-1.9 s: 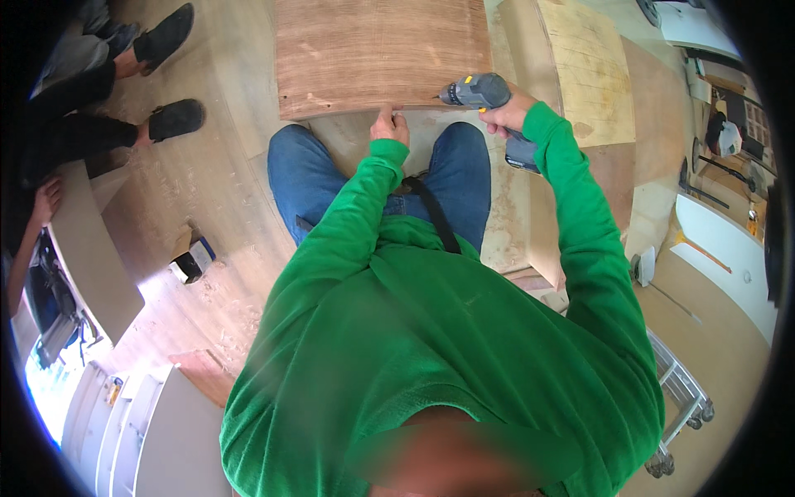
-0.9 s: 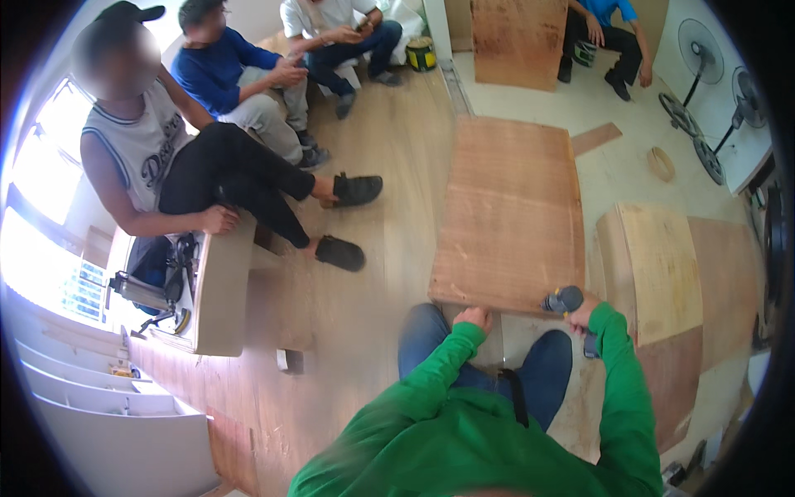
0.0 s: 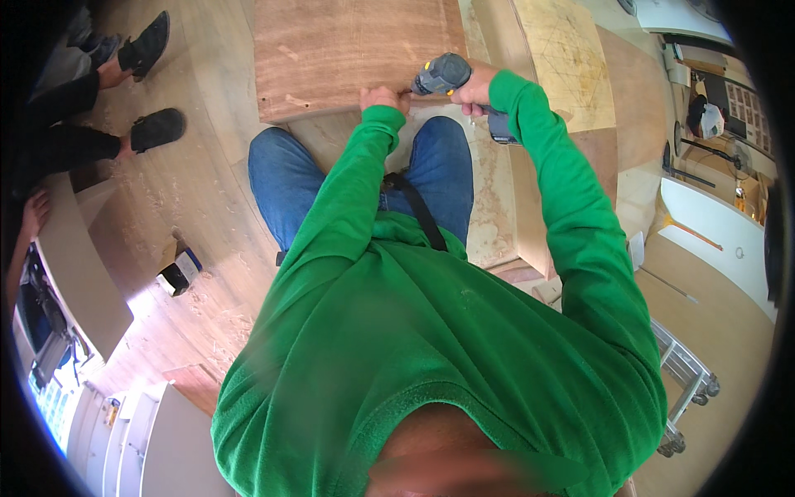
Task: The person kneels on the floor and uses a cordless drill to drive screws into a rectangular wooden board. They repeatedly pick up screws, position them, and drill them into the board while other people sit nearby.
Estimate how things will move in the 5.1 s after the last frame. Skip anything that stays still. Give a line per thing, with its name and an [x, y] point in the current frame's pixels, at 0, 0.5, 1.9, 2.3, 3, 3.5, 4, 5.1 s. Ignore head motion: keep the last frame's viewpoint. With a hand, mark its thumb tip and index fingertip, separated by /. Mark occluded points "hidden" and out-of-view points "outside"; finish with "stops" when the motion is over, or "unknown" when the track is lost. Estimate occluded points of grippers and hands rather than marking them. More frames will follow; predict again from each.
gray and yellow cordless drill: [447, 75] [451, 76] [449, 76] [448, 78] [501, 108] [496, 124] outside [491, 78]
reddish plywood box with rectangular top board: [358, 40] [358, 40] [358, 40] [358, 40] [344, 41] [280, 5] [267, 20] [291, 8]
left hand: [413, 99]/[405, 95] [395, 105]/[398, 89] [399, 107]/[399, 83] [395, 108]/[398, 87] [316, 107]/[320, 120] [166, 109]/[173, 127] [138, 125]/[145, 141] [312, 104]/[314, 102]
right hand: [455, 100]/[457, 99] [453, 99]/[461, 102] [457, 98]/[459, 93] [457, 100]/[458, 93] [483, 126]/[481, 112] [480, 131]/[480, 131] outside [478, 87]/[486, 84]

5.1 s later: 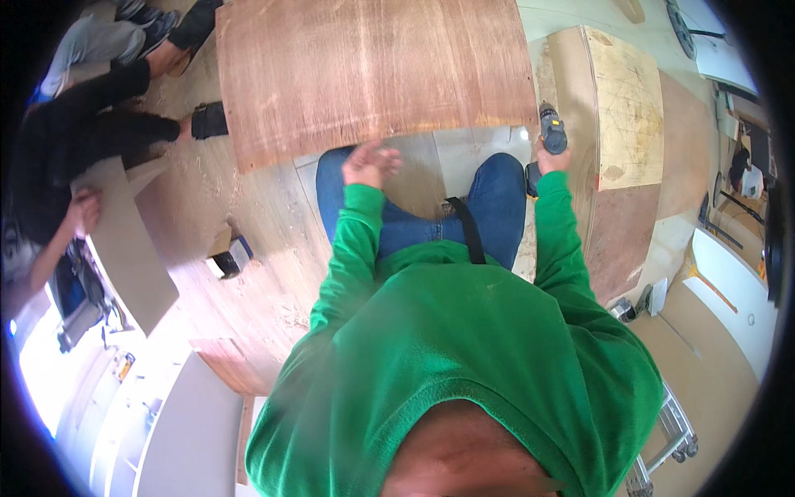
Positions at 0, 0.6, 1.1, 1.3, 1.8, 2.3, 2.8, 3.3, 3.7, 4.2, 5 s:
gray and yellow cordless drill: [553, 134] [489, 241] [469, 224] [463, 226] [463, 214] [456, 182] [431, 148] [429, 134] [424, 128] stops
reddish plywood box with rectangular top board: [373, 65] [313, 135] stops
small black screw: hidden hidden [409, 151] [399, 148] [409, 148] [416, 142] [412, 130] [398, 139] [391, 143] [394, 142] [400, 140]
left hand: [381, 146]/[382, 142] [420, 188]/[418, 183] [402, 167]/[407, 165] [392, 162]/[402, 163] [400, 157]/[412, 159] [402, 150]/[413, 144] [397, 138]/[406, 134] [394, 146]/[388, 142] [370, 144]/[379, 151] [371, 144]/[380, 149] [377, 142]/[384, 148]
right hand: [539, 142]/[547, 139] [491, 258]/[494, 231] [463, 242]/[460, 227] [457, 244]/[456, 227] [453, 236]/[455, 219] [447, 208]/[452, 194] [432, 173]/[434, 164] [430, 160]/[435, 163] [429, 156]/[430, 149] [435, 156]/[436, 146] [439, 150]/[437, 135]

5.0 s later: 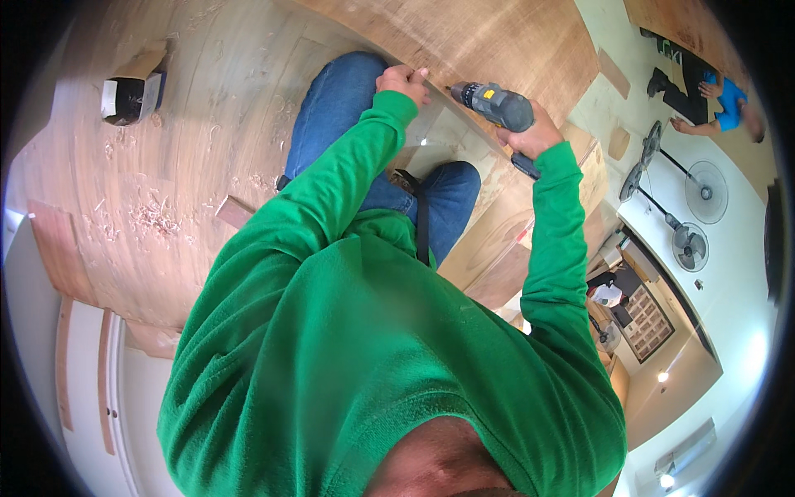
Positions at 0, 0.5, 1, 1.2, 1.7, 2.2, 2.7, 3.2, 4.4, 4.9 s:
gray and yellow cordless drill: [503, 108] [497, 106] [457, 155] [448, 158] [436, 151] [427, 158] [438, 164] [504, 192] [613, 22] [604, 1]
small black screw: hidden hidden hidden hidden hidden hidden hidden [492, 71] outside outside
left hand: [427, 71]/[421, 81] [384, 65]/[378, 75] [142, 81]/[142, 77] [153, 70]/[145, 72] [135, 80]/[132, 82] [130, 70]/[130, 66] [175, 44]/[184, 31] [488, 55]/[490, 60] outside outside
right hand: [499, 132]/[499, 118] [498, 131]/[500, 113] [439, 168]/[440, 160] [432, 174]/[433, 165] [420, 172]/[430, 159] [418, 176]/[431, 157] [424, 177]/[432, 161] [481, 194]/[487, 178] [601, 27]/[597, 26] [596, 8]/[591, 8]

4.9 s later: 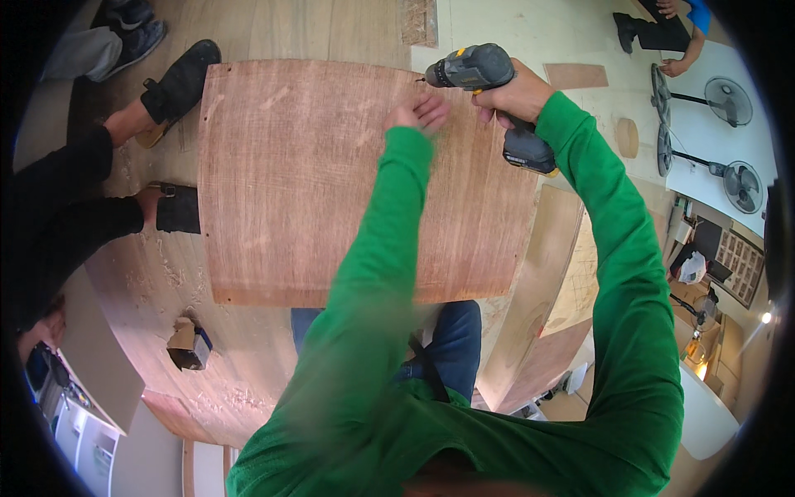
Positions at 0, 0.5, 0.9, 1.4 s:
left hand: [414, 97]/[423, 94] [417, 85]/[416, 75] [421, 83]/[420, 78] [419, 90]/[401, 61]

